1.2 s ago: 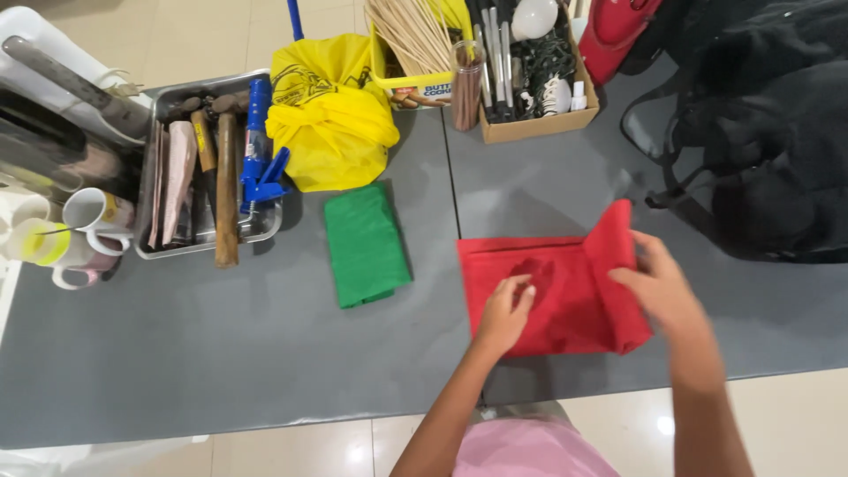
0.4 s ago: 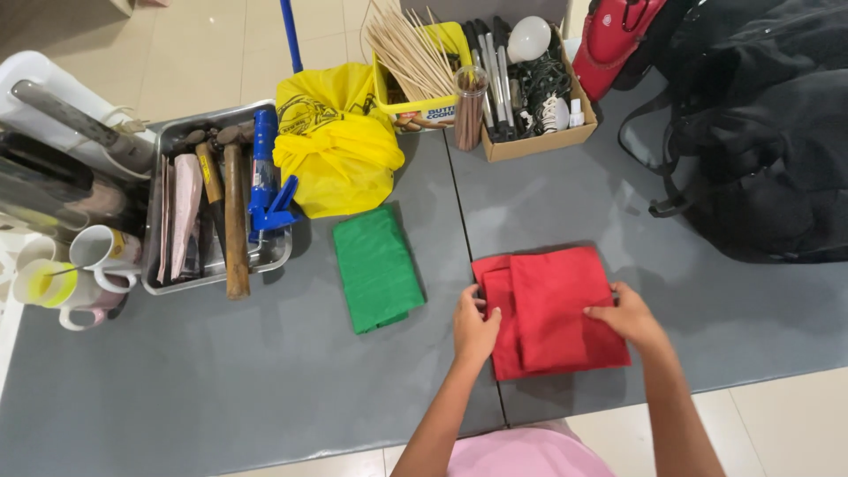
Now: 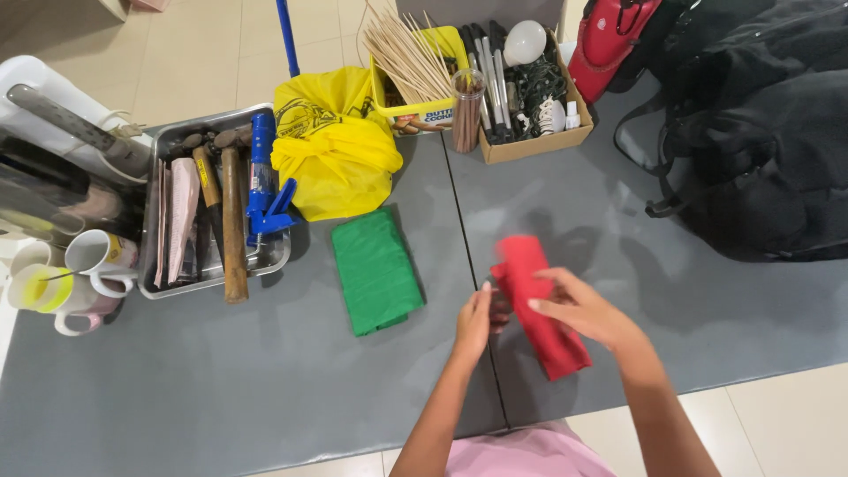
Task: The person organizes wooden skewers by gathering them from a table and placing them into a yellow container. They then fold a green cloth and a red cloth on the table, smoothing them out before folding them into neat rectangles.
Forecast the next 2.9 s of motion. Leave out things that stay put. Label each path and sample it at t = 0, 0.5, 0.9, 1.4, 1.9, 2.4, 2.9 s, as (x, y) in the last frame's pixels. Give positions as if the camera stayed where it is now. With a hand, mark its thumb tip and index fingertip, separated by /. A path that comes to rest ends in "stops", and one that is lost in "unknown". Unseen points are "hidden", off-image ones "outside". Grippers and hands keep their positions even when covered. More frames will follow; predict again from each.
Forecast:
red cloth: (539, 307) (506, 324) (408, 288) (378, 274) (400, 290) (494, 229) (428, 140)
green cloth: (376, 270) (376, 270) (376, 270) (376, 270) (378, 224) hidden hidden
left hand: (488, 288)/(497, 294) (481, 299)/(485, 296) (366, 273)/(376, 262) (350, 276)/(339, 269) (374, 277)/(385, 272) (468, 221)/(471, 211) (391, 139)/(389, 129)
right hand: (535, 305)/(534, 283) (524, 304)/(519, 297) (432, 262)/(425, 250) (407, 271)/(427, 259) (409, 276)/(413, 265) (525, 217)/(523, 213) (471, 119)/(467, 98)

